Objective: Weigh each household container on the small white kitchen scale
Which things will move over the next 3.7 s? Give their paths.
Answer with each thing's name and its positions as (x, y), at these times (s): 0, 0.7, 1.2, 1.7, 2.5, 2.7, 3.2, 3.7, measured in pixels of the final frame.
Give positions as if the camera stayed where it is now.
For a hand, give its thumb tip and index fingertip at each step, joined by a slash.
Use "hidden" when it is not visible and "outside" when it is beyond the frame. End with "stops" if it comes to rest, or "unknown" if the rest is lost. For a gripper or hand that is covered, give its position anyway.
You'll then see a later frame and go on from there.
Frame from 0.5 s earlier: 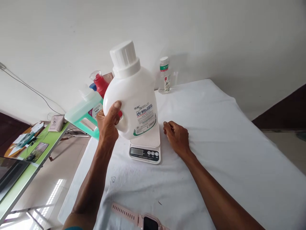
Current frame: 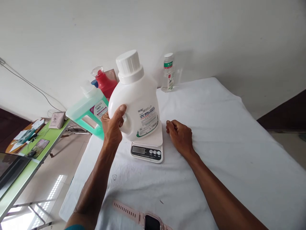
large white detergent jug: (135, 103) (136, 104) (136, 104) (136, 104) (136, 102) (134, 81) (138, 90) (136, 90)
left hand: (124, 103)/(115, 120) (99, 117)/(113, 124) (110, 129)/(114, 142) (111, 129)/(115, 141) (119, 96)/(116, 112) (116, 74)/(117, 93) (128, 79)/(123, 97) (126, 99)/(123, 101)

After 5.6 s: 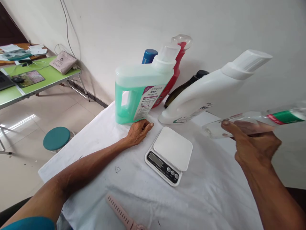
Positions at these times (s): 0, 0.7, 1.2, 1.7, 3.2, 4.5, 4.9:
small clear bottle with green label: (251, 123) (206, 137) (200, 137) (198, 135) (197, 138) (141, 121) (141, 121)
left hand: (153, 123)/(148, 130) (153, 124)/(149, 130) (153, 125)/(148, 130) (152, 126)/(148, 129) (146, 141)/(141, 149) (152, 166)/(139, 170) (152, 164)/(139, 168)
right hand: (219, 120)/(236, 126) (177, 137)/(189, 132) (187, 145)/(202, 136) (215, 165)/(207, 165) (178, 139)/(195, 134) (168, 118)/(176, 113) (171, 91)/(175, 96)

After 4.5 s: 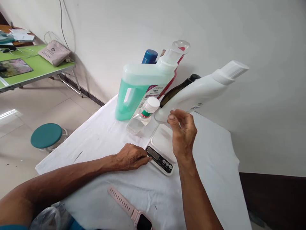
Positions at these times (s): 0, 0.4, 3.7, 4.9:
large white detergent jug: (198, 94) (200, 93) (220, 121) (221, 121)
left hand: (151, 159)/(139, 163) (151, 157)/(139, 161) (149, 152)/(138, 157) (152, 133)/(143, 146)
right hand: (169, 114)/(174, 111) (170, 91)/(173, 96) (276, 127)/(249, 133) (198, 166)/(189, 169)

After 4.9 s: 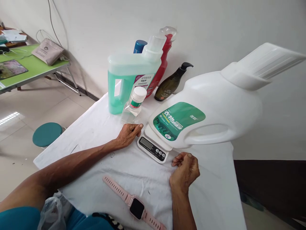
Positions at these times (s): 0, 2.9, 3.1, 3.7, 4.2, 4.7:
large white detergent jug: (210, 107) hidden (233, 95) stops
small clear bottle with green label: (132, 107) (132, 107) (132, 107) (136, 109) (192, 114) (183, 122)
left hand: (143, 124)/(136, 137) (146, 127)/(139, 138) (146, 128)/(139, 138) (146, 134)/(143, 139) (147, 133)/(138, 139) (147, 133)/(137, 138)

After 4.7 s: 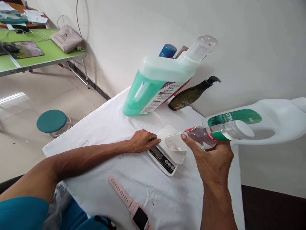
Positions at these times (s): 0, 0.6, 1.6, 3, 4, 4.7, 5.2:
small clear bottle with green label: (203, 137) (200, 137) (200, 137) (243, 144) (221, 108) (225, 107) (225, 107)
dark olive pump bottle: (189, 96) (189, 96) (189, 96) (189, 96) (189, 96) (191, 94) (200, 108)
right hand: (182, 133)/(196, 130) (203, 160)/(196, 161) (195, 157)/(193, 159) (221, 136)/(238, 141) (203, 110)/(221, 112) (183, 93)/(199, 94) unknown

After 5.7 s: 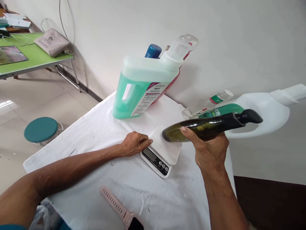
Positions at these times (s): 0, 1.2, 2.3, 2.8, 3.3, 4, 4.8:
dark olive pump bottle: (203, 128) (193, 128) (193, 128) (193, 128) (193, 128) (228, 130) (218, 124)
right hand: (181, 126)/(194, 120) (198, 159)/(190, 158) (188, 156)/(187, 158) (191, 155)/(188, 157) (185, 147)/(203, 134) (200, 125)/(222, 122) (196, 121)/(220, 127)

